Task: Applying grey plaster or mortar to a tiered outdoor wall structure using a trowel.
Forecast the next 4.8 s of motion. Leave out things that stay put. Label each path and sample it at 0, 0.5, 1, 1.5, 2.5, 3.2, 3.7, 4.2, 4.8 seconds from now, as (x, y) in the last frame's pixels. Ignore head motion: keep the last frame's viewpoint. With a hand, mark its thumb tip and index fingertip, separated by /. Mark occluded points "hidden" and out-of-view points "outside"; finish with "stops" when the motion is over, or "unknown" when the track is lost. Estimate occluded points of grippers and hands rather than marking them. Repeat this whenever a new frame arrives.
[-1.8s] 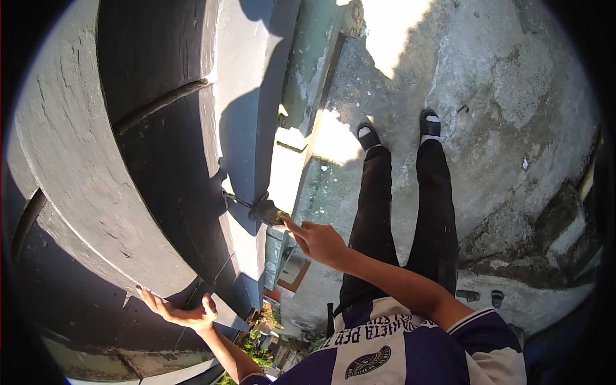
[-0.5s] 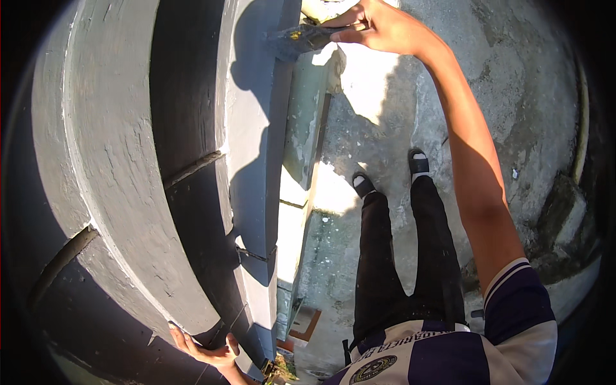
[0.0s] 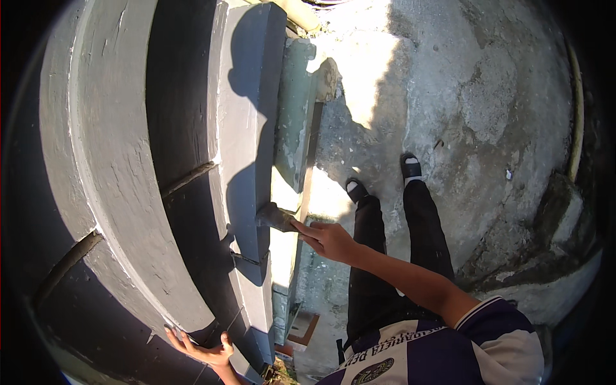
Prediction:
paintbrush with grey-coated bristles: (282, 220) (285, 232) (288, 242) (289, 133) (513, 262) (476, 227) (417, 300) (369, 334) (295, 343)
right hand: (302, 233)/(292, 215) (326, 50)/(320, 37) (310, 246)/(299, 237) (299, 166)/(302, 146) (507, 265)/(504, 264) (478, 242)/(489, 230) (429, 309)/(437, 296) (382, 339)/(392, 330) (306, 346)/(307, 340)

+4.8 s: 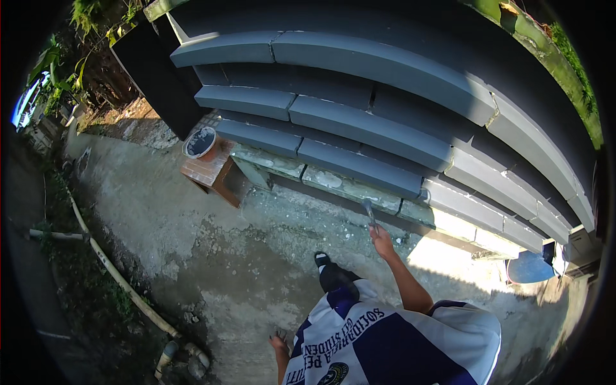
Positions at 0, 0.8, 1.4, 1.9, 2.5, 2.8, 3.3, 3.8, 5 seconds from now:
paintbrush with grey-coated bristles: (371, 214) (315, 218) (242, 192) (212, 157) (203, 152) (196, 147) (220, 148) stops
left hand: (276, 330)/(270, 330) (220, 258)/(220, 253) (194, 232)/(189, 228) (168, 224)/(166, 224) (170, 166)/(171, 159) (175, 168)/(178, 162) (180, 160)/(184, 153) (201, 140)/(202, 138) (205, 136)/(208, 135)
right hand: (372, 229)/(372, 230) (311, 225)/(318, 228) (243, 197)/(247, 201) (214, 163)/(215, 165) (201, 156)/(206, 155) (195, 150)/(197, 148) (218, 150)/(221, 151) (218, 152)/(222, 152) (219, 146)/(222, 145)

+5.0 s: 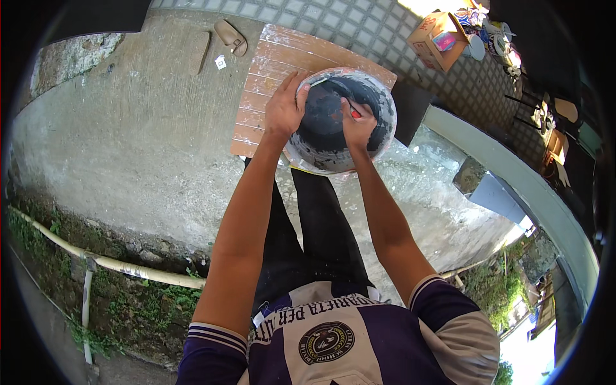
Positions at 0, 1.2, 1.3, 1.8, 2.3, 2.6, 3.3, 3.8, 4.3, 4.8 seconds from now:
paintbrush with grey-coated bristles: (350, 108) (336, 102) (325, 98) (354, 119) (329, 127) (351, 110) (350, 111) (335, 110) (347, 112) (341, 112)
left hand: (307, 86)/(306, 73) (307, 87)/(309, 77) (308, 88)/(310, 77) (304, 87)/(302, 77) (302, 87)/(297, 84) (304, 87)/(299, 87) (309, 88)/(303, 87) stops
right hand: (343, 102)/(349, 99) (324, 103)/(323, 104) (317, 94)/(322, 97) (349, 126)/(351, 124) (325, 126)/(327, 124) (348, 114)/(349, 120) (346, 111)/(350, 112) (332, 113)/(336, 113) (346, 111)/(349, 112) (337, 112)/(342, 110)

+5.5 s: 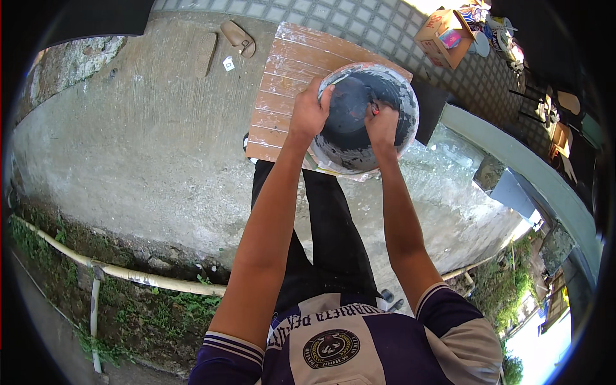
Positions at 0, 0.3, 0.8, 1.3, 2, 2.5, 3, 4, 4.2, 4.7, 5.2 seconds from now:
paintbrush with grey-coated bristles: (372, 104) (348, 119) (416, 192) (388, 260) (382, 310) (406, 299) (436, 287) (535, 230) (536, 239) (535, 240) (517, 257)
left hand: (331, 88)/(326, 87) (336, 87)/(330, 86) (247, 135)/(243, 119) (206, 202)/(202, 201) (296, 214)/(299, 200) (290, 199)/(288, 190) (402, 193)/(403, 181) (353, 241)/(348, 236) (359, 239)/(354, 230) (337, 235)/(334, 227) (353, 215)/(349, 206)
right hand: (369, 106)/(371, 106) (344, 123)/(346, 118) (441, 220)/(429, 204) (371, 280)/(375, 265) (372, 318)/(365, 316) (398, 307)/(392, 304) (427, 293)/(426, 289) (526, 241)/(530, 232) (527, 243)/(530, 238) (524, 249)/(529, 242) (506, 266)/(518, 252)

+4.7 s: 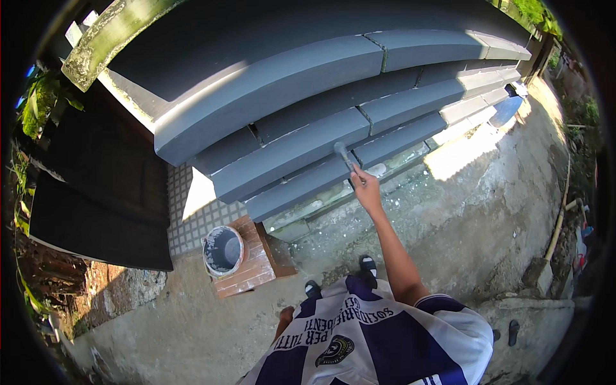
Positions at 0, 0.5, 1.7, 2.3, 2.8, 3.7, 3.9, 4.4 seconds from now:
paintbrush with grey-coated bristles: (346, 157) (260, 214) (314, 172) (285, 194) (363, 144) (359, 143) (365, 150) (367, 130)
left hand: (296, 320)/(294, 317) (285, 299)/(286, 297) (290, 296)/(289, 294) (300, 308)/(299, 302) (298, 303)/(298, 299) (312, 319)/(312, 314) (310, 314)/(310, 310) (307, 313)/(308, 309)
right hand: (353, 174)/(354, 164) (270, 224)/(269, 209) (323, 186)/(324, 173) (302, 204)/(302, 189) (359, 163)/(366, 153) (369, 168)/(370, 154) (372, 171)/(370, 159) (373, 147)/(372, 136)

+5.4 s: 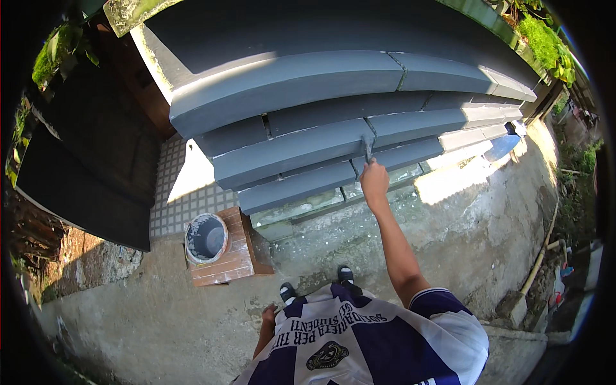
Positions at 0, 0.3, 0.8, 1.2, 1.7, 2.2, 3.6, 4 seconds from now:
paintbrush with grey-coated bristles: (368, 149) (334, 167) (315, 178) (345, 158) (354, 161) (349, 166) (365, 155) (245, 201)
left hand: (274, 314)/(273, 310) (270, 303)/(271, 301) (280, 305)/(279, 299) (289, 296)/(287, 293) (292, 306)/(289, 300) (293, 310)/(291, 303) (276, 301)/(273, 303) (277, 298)/(275, 298)
right hand: (365, 164)/(370, 167) (344, 184)/(347, 179) (326, 195)/(329, 190) (342, 180)/(348, 173) (351, 181)/(357, 172) (352, 187)/(355, 176) (363, 175)/(371, 164) (266, 219)/(264, 206)

